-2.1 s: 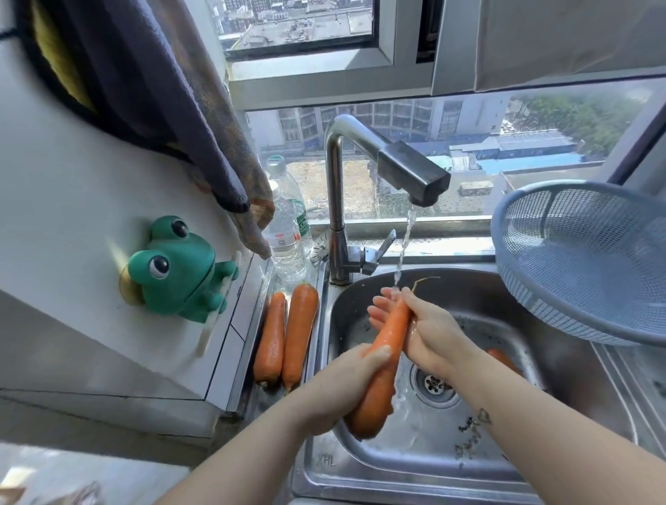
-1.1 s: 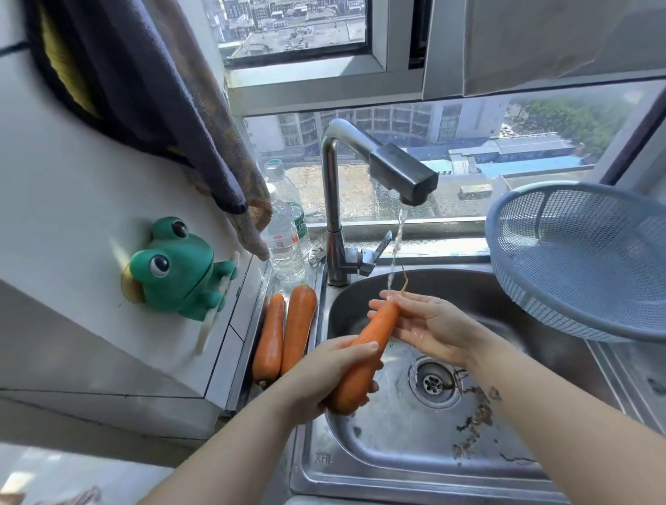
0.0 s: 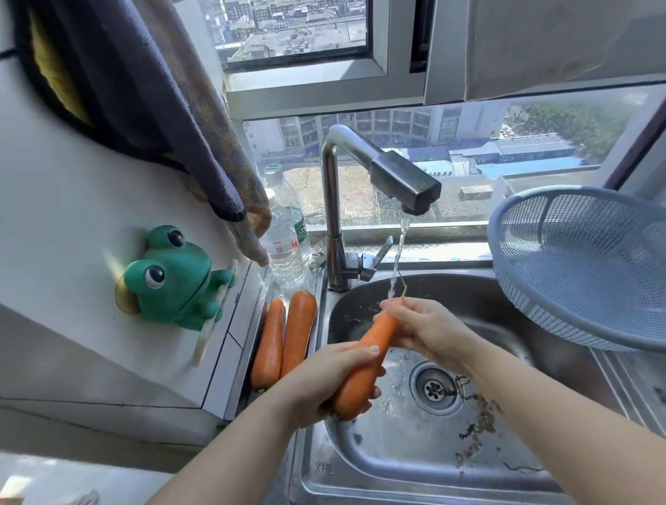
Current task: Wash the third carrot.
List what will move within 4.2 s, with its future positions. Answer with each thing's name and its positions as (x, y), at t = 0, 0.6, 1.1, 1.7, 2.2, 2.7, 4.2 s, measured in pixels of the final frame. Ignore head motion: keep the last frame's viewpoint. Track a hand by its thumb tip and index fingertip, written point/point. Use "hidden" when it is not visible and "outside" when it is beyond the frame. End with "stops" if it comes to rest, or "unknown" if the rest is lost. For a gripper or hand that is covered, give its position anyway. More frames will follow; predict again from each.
orange carrot with a long thin root: (368, 362) (373, 355) (367, 349) (376, 364) (381, 353) (364, 351) (369, 339)
left hand: (383, 350)/(387, 353) (388, 345)/(392, 346) (384, 342)/(386, 343) (386, 344)/(395, 363) (399, 348)/(400, 363) (369, 330)/(384, 360) (373, 320)/(384, 348)
right hand: (381, 307)/(375, 310) (378, 309)/(378, 306) (385, 310)/(376, 299) (395, 286)/(384, 303) (384, 291)/(381, 301) (377, 310)/(371, 296) (383, 299)/(375, 292)

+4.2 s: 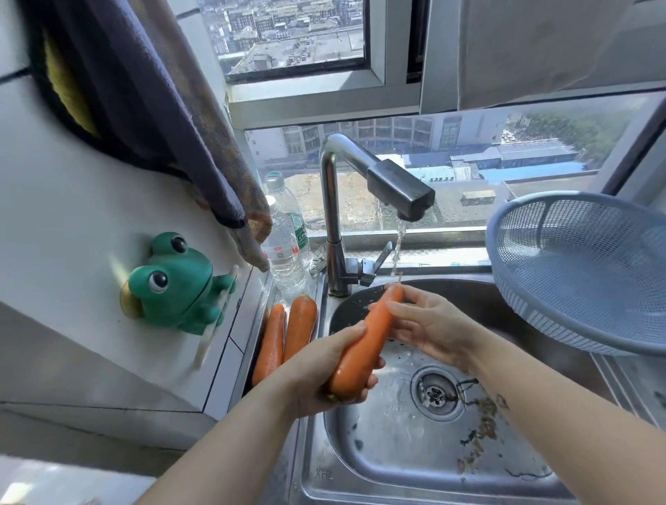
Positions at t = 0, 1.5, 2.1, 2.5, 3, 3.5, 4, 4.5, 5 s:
orange carrot with a long thin root: (368, 344) (383, 328) (374, 331) (382, 356) (357, 350) (381, 351) (376, 361) (359, 363) (347, 386)
left hand: (372, 324)/(383, 352) (375, 303)/(392, 333) (370, 308)/(398, 345) (382, 330)/(412, 368) (362, 326)/(393, 355) (391, 341)/(393, 353) (387, 350)/(385, 369) (359, 341)/(383, 370) (349, 368)/(360, 397)
right hand: (381, 304)/(374, 297) (378, 304)/(380, 286) (385, 289)/(388, 270) (382, 300)/(378, 304) (372, 314)/(364, 300) (398, 291)/(383, 305) (389, 299)/(379, 313) (374, 300)/(371, 295) (376, 316)/(362, 316)

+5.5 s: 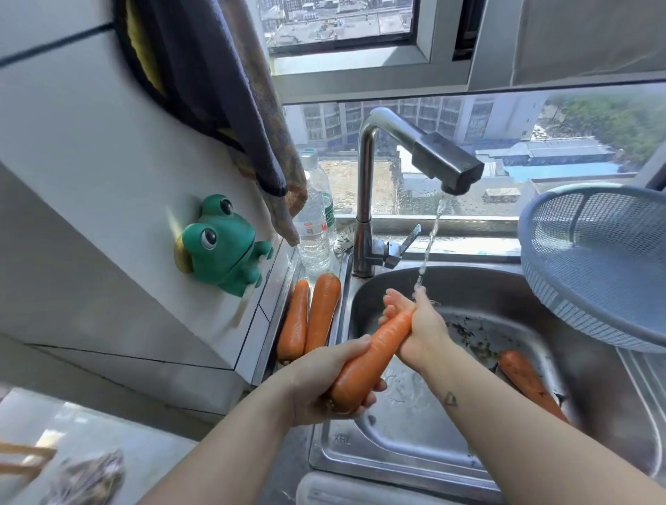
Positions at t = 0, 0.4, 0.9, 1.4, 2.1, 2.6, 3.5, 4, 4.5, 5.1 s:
orange carrot with a long thin root: (375, 356) (403, 313) (423, 286) (414, 289) (408, 317) (398, 333) (429, 298) (423, 291) (448, 310) (447, 303)
left hand: (374, 337)/(383, 368) (393, 295)/(405, 322) (438, 311)/(427, 293) (414, 291)/(425, 308) (403, 302)/(404, 315) (398, 328)/(390, 330) (418, 294)/(402, 286) (375, 252)/(386, 277) (430, 262)/(415, 259) (414, 269)/(394, 279)
right hand: (412, 284)/(381, 292) (387, 296)/(389, 290) (442, 254)/(413, 271) (394, 298)/(405, 265) (392, 297)/(407, 283) (409, 282)/(400, 295) (454, 256)/(443, 273) (436, 308)/(431, 272) (435, 342)/(452, 339) (479, 303)/(462, 294)

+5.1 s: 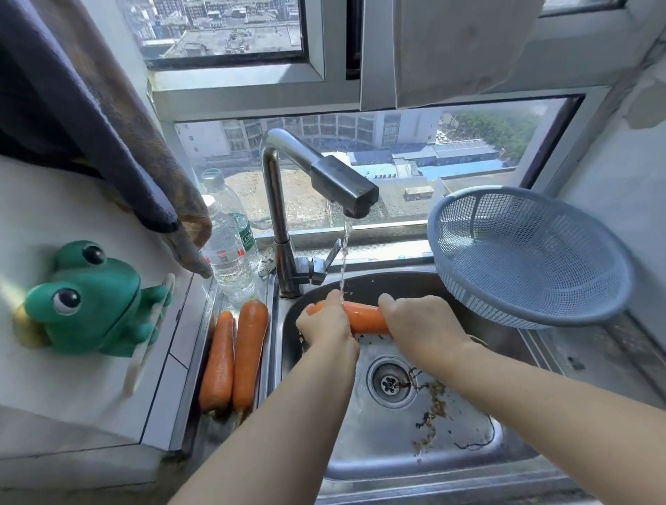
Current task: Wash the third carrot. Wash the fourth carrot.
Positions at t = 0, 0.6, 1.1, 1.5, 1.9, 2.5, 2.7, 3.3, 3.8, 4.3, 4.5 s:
orange carrot with a long thin root: (373, 318) (373, 325) (320, 298) (340, 305) (381, 315) (323, 353) (319, 372) (363, 347) (311, 382) (231, 410) (240, 437)
left hand: (338, 287)/(320, 299) (326, 260)/(355, 281) (289, 258)/(292, 253) (286, 266)/(321, 271) (340, 291)/(360, 300) (324, 376)/(316, 361) (334, 412)/(321, 373) (367, 392)/(344, 342) (277, 394)/(280, 372) (242, 432)/(220, 380) (249, 457)/(229, 407)
right hand: (400, 315)/(384, 308) (361, 360)/(371, 353) (320, 325)/(318, 309) (318, 323)/(349, 331) (382, 327)/(380, 300) (337, 317)/(328, 312) (325, 336)/(319, 321) (363, 308)/(357, 313) (294, 370)/(290, 349) (218, 365)/(235, 343) (235, 393)/(251, 371)

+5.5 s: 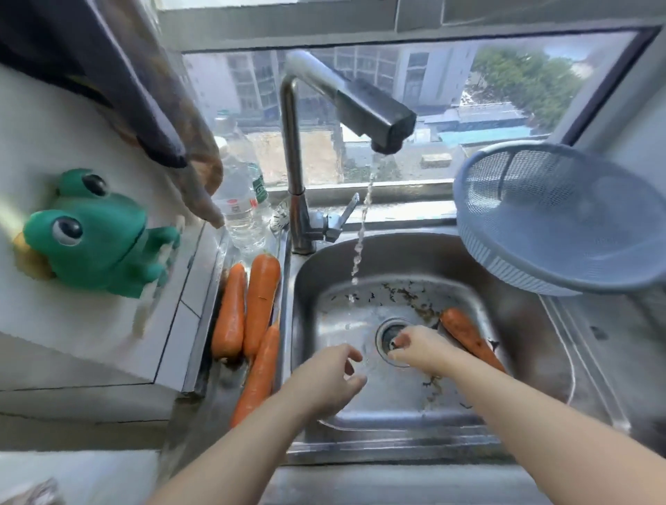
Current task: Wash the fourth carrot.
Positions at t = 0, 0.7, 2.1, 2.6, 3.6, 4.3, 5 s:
orange carrot with dark specks: (473, 340) (461, 334) (369, 300) (396, 307) (368, 287) (373, 301) (358, 306)
left hand: (367, 369)/(363, 351) (398, 350)/(395, 344) (363, 275)/(366, 282) (363, 295)/(370, 296) (363, 261)/(360, 270) (365, 292)/(368, 318) (359, 293)/(365, 308)
right hand: (389, 352)/(398, 355) (456, 345)/(464, 334) (377, 328)/(379, 319) (418, 319)/(407, 302) (379, 307)/(379, 299) (368, 323)/(386, 310) (360, 283)/(351, 294)

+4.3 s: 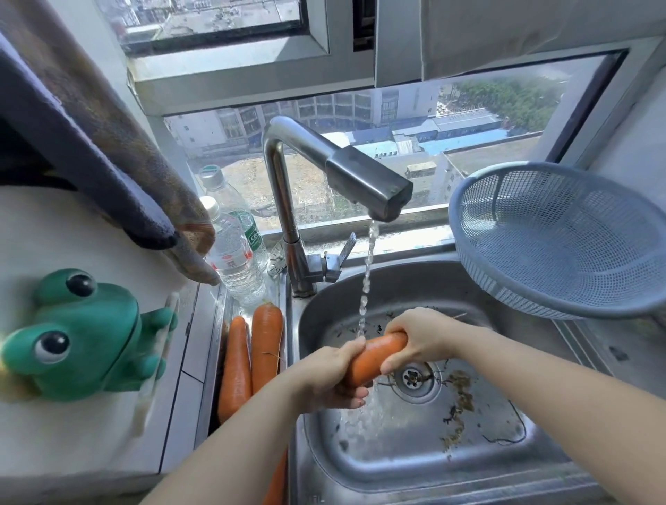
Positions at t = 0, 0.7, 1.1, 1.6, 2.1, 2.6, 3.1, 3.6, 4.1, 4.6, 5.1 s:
orange carrot with dark specks: (379, 354) (364, 358) (370, 359) (360, 360) (353, 339) (364, 342) (359, 342) (366, 335) (362, 349) (374, 368) (347, 369)
left hand: (368, 338)/(374, 364) (362, 341)/(370, 354) (371, 328)/(376, 372) (369, 352)/(377, 361) (349, 336)/(362, 344) (348, 318)/(367, 344) (337, 326)/(358, 348) (355, 321)/(362, 340) (384, 349)/(388, 356) (354, 354)/(356, 351) (343, 360)/(363, 378)
right hand: (376, 372)/(392, 352) (361, 324)/(353, 336) (366, 323)/(357, 337) (366, 320)/(351, 336) (336, 331)/(339, 314) (351, 328)/(346, 318) (348, 333)/(342, 322) (350, 328)/(344, 315) (368, 318)/(348, 330) (359, 328)/(372, 304) (336, 330)/(340, 316)

